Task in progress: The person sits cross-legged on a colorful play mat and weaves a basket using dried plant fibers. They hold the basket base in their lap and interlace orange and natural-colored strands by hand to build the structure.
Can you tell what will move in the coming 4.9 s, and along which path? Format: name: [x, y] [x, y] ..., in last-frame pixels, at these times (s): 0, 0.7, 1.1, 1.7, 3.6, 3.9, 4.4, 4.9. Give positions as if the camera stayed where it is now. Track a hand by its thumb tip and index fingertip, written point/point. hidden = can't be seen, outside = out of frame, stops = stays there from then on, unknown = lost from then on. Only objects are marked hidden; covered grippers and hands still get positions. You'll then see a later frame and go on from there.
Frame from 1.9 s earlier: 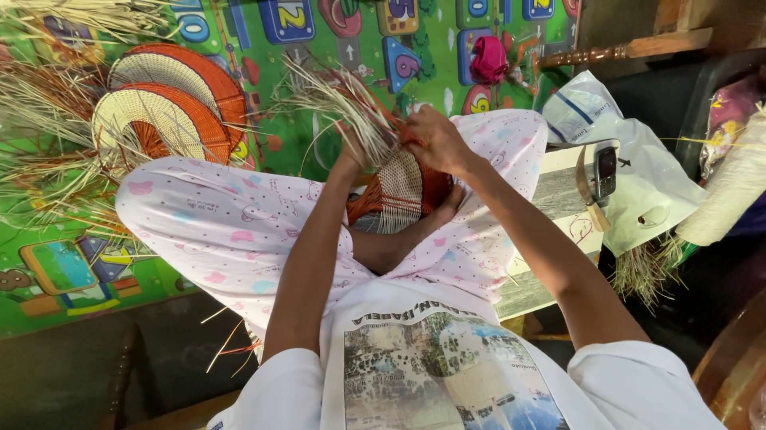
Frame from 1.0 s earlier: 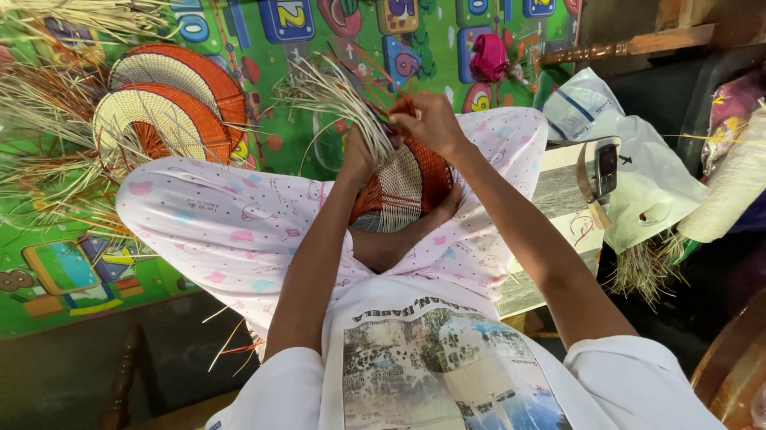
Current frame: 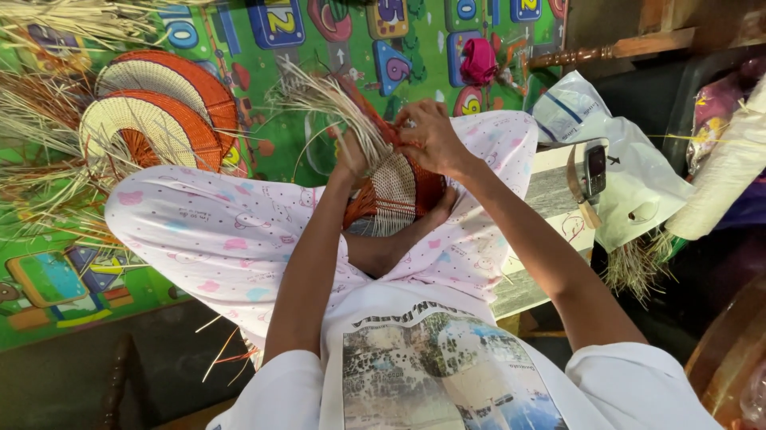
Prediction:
partly woven orange and cream basket with loose fibers: [393, 183] [391, 182] [396, 184] [395, 184] [411, 189] [410, 193] [398, 194] [401, 195]
left hand: [392, 132]/[393, 123] [374, 127]/[381, 124] [369, 131]/[379, 132] [355, 123]/[369, 128] [162, 2]/[102, 6] [405, 149]/[412, 135] [401, 148]/[394, 146] [398, 151]/[398, 153]
right hand: [395, 144]/[401, 143] [399, 146]/[405, 143] [389, 132]/[399, 125] [410, 145]/[410, 149] [587, 278]/[613, 288] [491, 156]/[491, 142] [412, 136]/[415, 133] [489, 13]/[482, 28]

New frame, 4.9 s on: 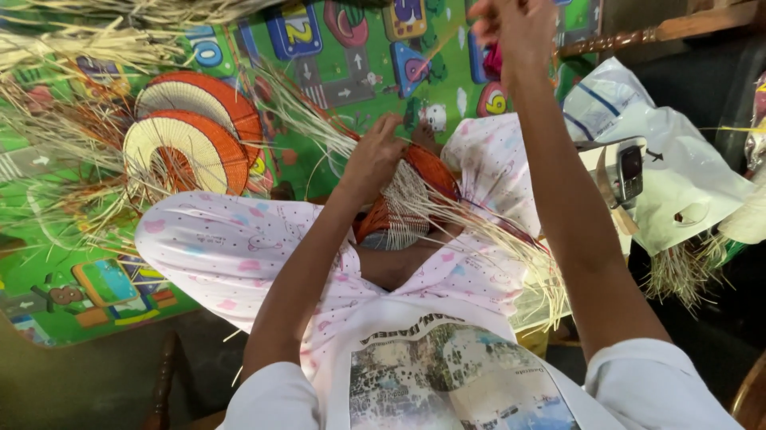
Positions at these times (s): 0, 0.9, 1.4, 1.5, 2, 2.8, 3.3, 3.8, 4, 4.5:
partly woven orange and cream basket with loose fibers: [405, 191] [404, 193] [408, 189] [408, 187] [406, 193] [402, 189] [399, 188] [400, 189] [398, 191] [390, 178]
left hand: [401, 146]/[400, 149] [408, 98]/[419, 104] [410, 122]/[398, 124] [410, 133]/[397, 136] [415, 134]/[412, 127] [408, 129]/[404, 126] [404, 107]/[394, 116] [398, 134]/[390, 133] [405, 147]/[399, 152] [340, 202]/[336, 208]
right hand: outside/[479, 14] [410, 146]/[410, 141] [423, 149]/[404, 140] [423, 144]/[404, 135] [432, 97]/[426, 102] [415, 109]/[413, 112] [405, 140]/[398, 134] [408, 138]/[397, 132] [404, 144]/[398, 134] [362, 221]/[341, 207]

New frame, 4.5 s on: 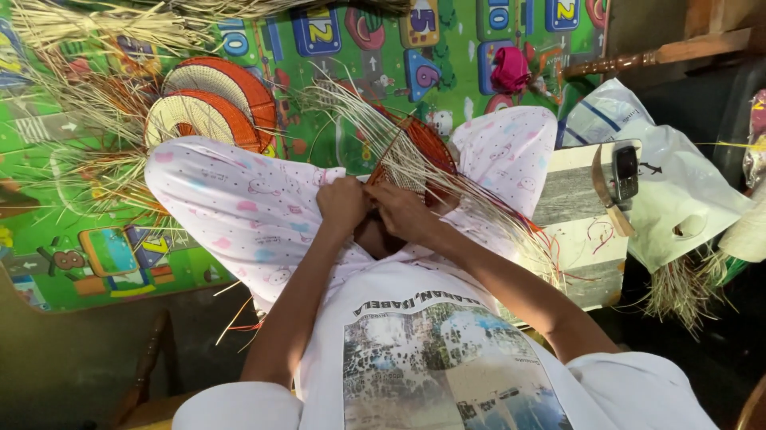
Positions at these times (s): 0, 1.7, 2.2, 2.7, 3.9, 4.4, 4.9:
partly woven orange and cream basket with loose fibers: [407, 167] [398, 177] [395, 177] [395, 182] [398, 183] [396, 181] [403, 182]
left hand: [357, 190]/[352, 195] [371, 174]/[364, 167] [374, 176]/[374, 175] [377, 177]/[372, 167] [379, 161]/[376, 161] [377, 148]/[374, 149] [353, 135]/[371, 135]
right hand: [378, 203]/[359, 187] [414, 156]/[401, 124] [402, 112]/[409, 92] [343, 146]/[343, 133] [375, 163]/[387, 155] [386, 159]/[399, 155] [386, 162]/[399, 156]

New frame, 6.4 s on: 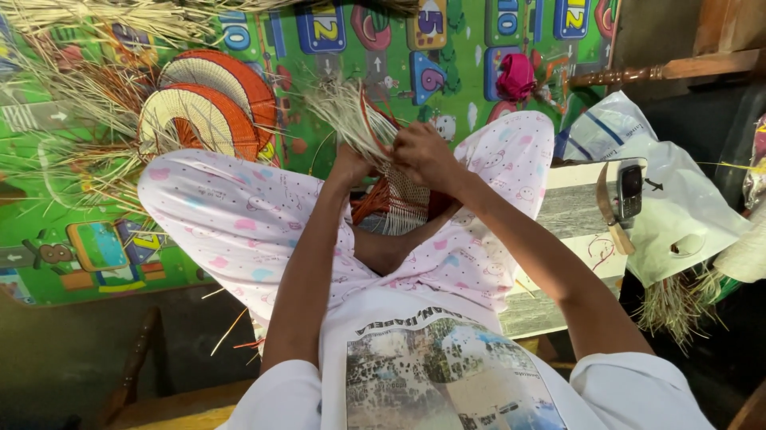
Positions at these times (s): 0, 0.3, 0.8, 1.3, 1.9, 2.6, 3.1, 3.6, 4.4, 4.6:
left hand: [399, 153]/[392, 150] [397, 153]/[391, 151] [404, 159]/[395, 155] [407, 159]/[397, 154] [401, 155]/[392, 159] [405, 149]/[397, 136] [408, 156]/[397, 141] [400, 147]/[393, 139] [408, 150]/[408, 144] [395, 149]/[400, 139]
right hand: [391, 161]/[404, 158] [389, 145]/[401, 136] [385, 139]/[400, 132] [396, 142]/[411, 137] [383, 147]/[399, 140] [400, 150]/[418, 139] [403, 140]/[414, 130] [404, 135]/[415, 128] [418, 144]/[424, 137] [396, 134]/[410, 127]

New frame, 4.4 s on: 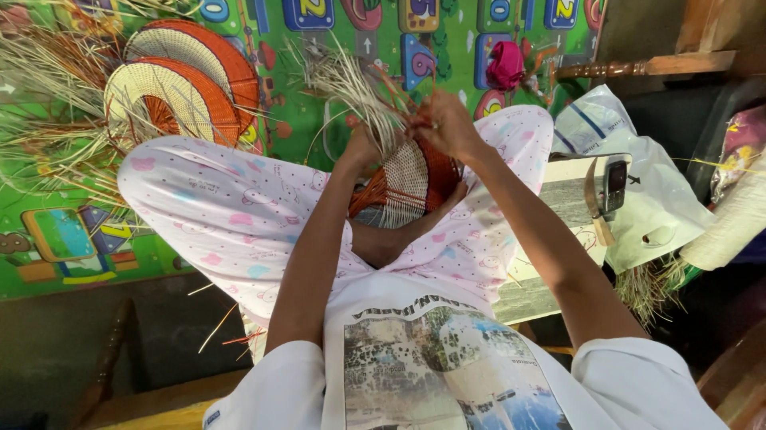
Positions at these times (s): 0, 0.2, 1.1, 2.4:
right hand: [408, 138]/[414, 131] [386, 127]/[401, 120] [416, 141]/[411, 130] [410, 129]/[413, 123]

